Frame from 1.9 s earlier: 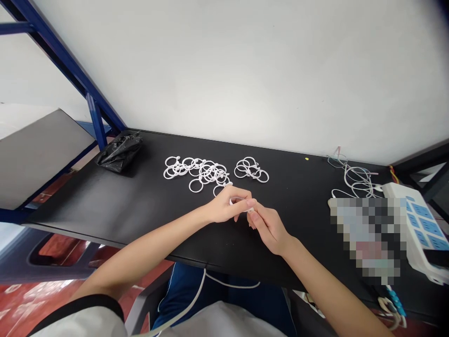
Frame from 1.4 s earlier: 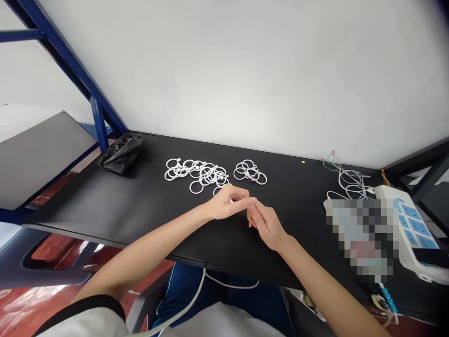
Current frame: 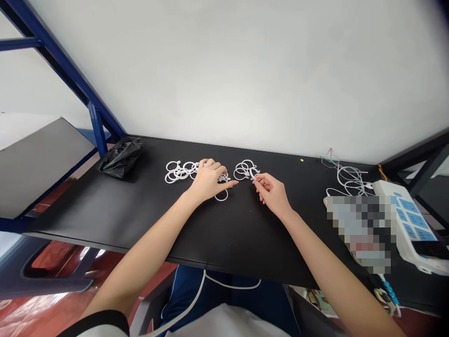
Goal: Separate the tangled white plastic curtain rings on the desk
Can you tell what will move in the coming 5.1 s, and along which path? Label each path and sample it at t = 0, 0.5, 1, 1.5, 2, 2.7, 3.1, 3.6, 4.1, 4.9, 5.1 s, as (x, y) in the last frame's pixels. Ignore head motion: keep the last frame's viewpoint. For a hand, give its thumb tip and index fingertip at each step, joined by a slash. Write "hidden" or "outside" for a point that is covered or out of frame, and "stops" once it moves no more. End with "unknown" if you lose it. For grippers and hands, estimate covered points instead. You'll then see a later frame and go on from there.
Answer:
white plastic curtain ring: (253, 175) (243, 180) (244, 186) (243, 187) (242, 193) (242, 195) (241, 193) hidden hidden hidden hidden
left hand: (236, 182)/(226, 177) (246, 181)/(250, 184) (243, 174)/(234, 191) (250, 183)/(251, 182) (254, 195)/(249, 195) (255, 196)/(248, 198) (253, 195)/(248, 197) (230, 176)/(222, 171) (230, 176)/(222, 171) (235, 179)/(233, 170) (241, 193)/(251, 174)
right hand: (254, 181)/(255, 181) (249, 192)/(243, 189) (254, 191)/(252, 179) (253, 191)/(251, 189) (254, 199)/(250, 208) (254, 202)/(249, 212) (252, 199)/(250, 211) (239, 194)/(240, 189) (245, 192)/(242, 191) (252, 187)/(247, 187) (253, 187)/(248, 185)

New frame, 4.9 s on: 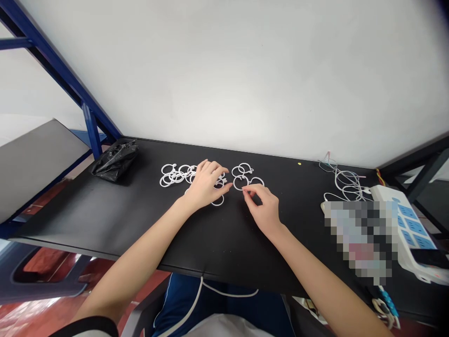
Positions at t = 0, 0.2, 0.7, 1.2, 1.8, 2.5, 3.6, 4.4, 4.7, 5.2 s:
white plastic curtain ring: (240, 183) (238, 186) (232, 194) (230, 193) (230, 194) (233, 198) (230, 196) hidden hidden hidden
white plastic curtain ring: (238, 171) (238, 171) (238, 171) (238, 171) (238, 171) (238, 171) (238, 171) (238, 173) (237, 186) (230, 193)
left hand: (231, 183)/(229, 174) (237, 198)/(246, 178) (237, 204)/(244, 187) (230, 202)/(236, 194) (242, 206)/(235, 196) (248, 203)/(239, 207) (243, 197)/(229, 204) (229, 196)/(222, 183) (236, 194)/(226, 184) (243, 201)/(237, 192)
right hand: (248, 191)/(242, 191) (248, 192)/(243, 190) (244, 195)/(239, 193) (243, 195)/(239, 191) (243, 198)/(239, 198) (246, 202)/(243, 210) (248, 196)/(244, 198) (238, 192)/(236, 177) (243, 191)/(238, 191) (241, 203)/(236, 201)

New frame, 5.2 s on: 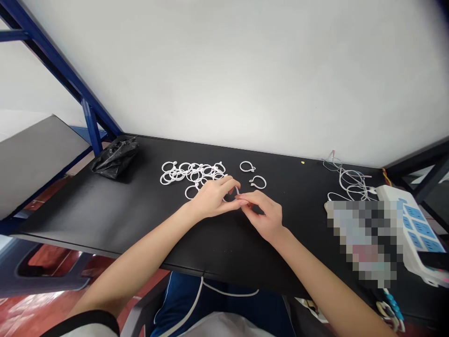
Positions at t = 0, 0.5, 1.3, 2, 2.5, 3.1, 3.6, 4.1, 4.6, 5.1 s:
white plastic curtain ring: (232, 192) (229, 200) (228, 201) (228, 202) hidden hidden hidden hidden hidden hidden
white plastic curtain ring: (246, 167) (246, 167) (246, 167) (246, 167) (246, 167) (245, 168) (231, 197) (231, 200) (230, 201) (224, 187)
left hand: (245, 200)/(238, 191) (230, 191)/(235, 201) (229, 186)/(233, 202) (231, 186)/(234, 204) (219, 166)/(216, 176) (225, 172)/(225, 167) (246, 208)/(240, 192) (238, 212)/(241, 197) (239, 209)/(236, 201) (240, 193)/(230, 183)
right hand: (242, 202)/(237, 200) (239, 209)/(235, 206) (237, 210)/(234, 215) (236, 213)/(236, 221) (263, 169)/(265, 165) (253, 173)/(251, 175) (244, 203)/(241, 198) (243, 209)/(235, 204) (243, 210)/(236, 206) (259, 190)/(255, 188)

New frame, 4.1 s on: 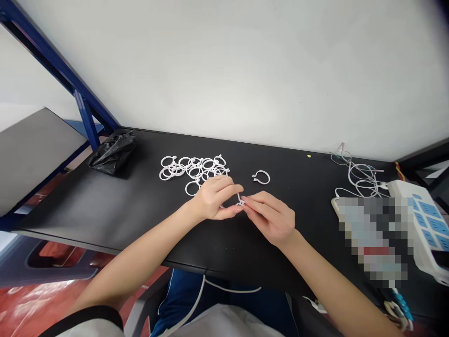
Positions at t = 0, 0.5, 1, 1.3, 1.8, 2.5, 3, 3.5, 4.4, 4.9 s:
white plastic curtain ring: (234, 198) (232, 199) (226, 183) hidden hidden hidden hidden hidden hidden hidden
white plastic curtain ring: (262, 177) (262, 177) (262, 177) (262, 177) (253, 179) (244, 188) (239, 190) (236, 194) (235, 199) (236, 191)
left hand: (241, 211)/(244, 194) (242, 207)/(238, 198) (242, 189)/(232, 178) (235, 184)/(227, 173) (248, 194)/(240, 163) (253, 199)/(252, 182) (250, 197)/(248, 187) (254, 206)/(245, 197) (255, 208)/(242, 200) (251, 202)/(242, 186)
right hand: (246, 207)/(238, 202) (247, 208)/(239, 205) (263, 186)/(259, 184) (264, 183)/(264, 182) (257, 181)/(258, 187) (257, 188)/(257, 184) (255, 194)/(252, 194) (253, 201)/(250, 205) (252, 206)/(248, 211) (264, 181)/(261, 185)

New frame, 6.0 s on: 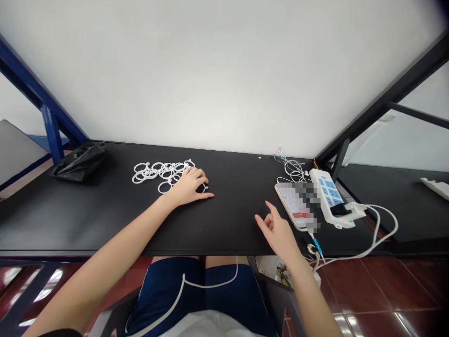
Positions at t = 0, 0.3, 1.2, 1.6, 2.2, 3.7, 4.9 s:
pile of white curtain rings: (166, 173) (166, 173) (182, 176) (183, 173) (202, 178) (214, 185) (214, 185)
stacked bunch of white curtain rings: hidden hidden hidden hidden hidden (189, 190) (201, 183)
left hand: (213, 195)/(208, 185) (213, 192)/(209, 188) (164, 161)/(159, 154) (177, 167)/(176, 159) (181, 176)/(186, 174) (192, 191)/(195, 187) (207, 181)/(207, 172)
right hand: (257, 215)/(264, 202) (255, 212)/(256, 206) (234, 210)/(233, 200) (189, 185)/(191, 169) (217, 176)/(217, 173) (219, 172)/(216, 177) (211, 178)/(207, 181)

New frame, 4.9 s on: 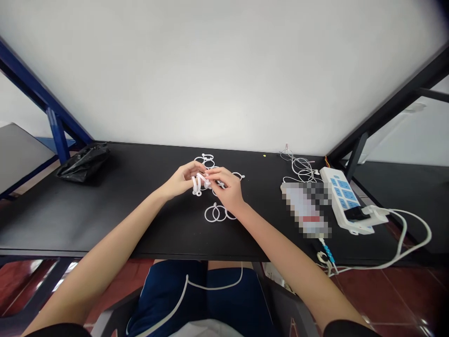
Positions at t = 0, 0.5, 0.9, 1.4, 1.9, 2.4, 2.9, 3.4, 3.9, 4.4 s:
stacked bunch of white curtain rings: (200, 183) (196, 181) (191, 179) (192, 182) (191, 181) (190, 185) (193, 186) (196, 190) stops
left hand: (206, 181)/(206, 172) (196, 180)/(202, 176) (192, 177)/(201, 174) (201, 179)/(203, 169) (201, 179)/(203, 175) (206, 171)/(201, 182) (208, 177)/(210, 178) (207, 183)/(208, 184) (208, 183)/(217, 183) (209, 191)/(217, 186)
right hand: (210, 179)/(205, 182) (210, 177)/(206, 176) (206, 188)/(204, 190) (203, 177)/(204, 179) (201, 184)/(199, 181) (192, 201)/(191, 188) (188, 204)/(190, 193) (188, 201)/(187, 202) (188, 199)/(185, 203) (189, 198)/(185, 206)

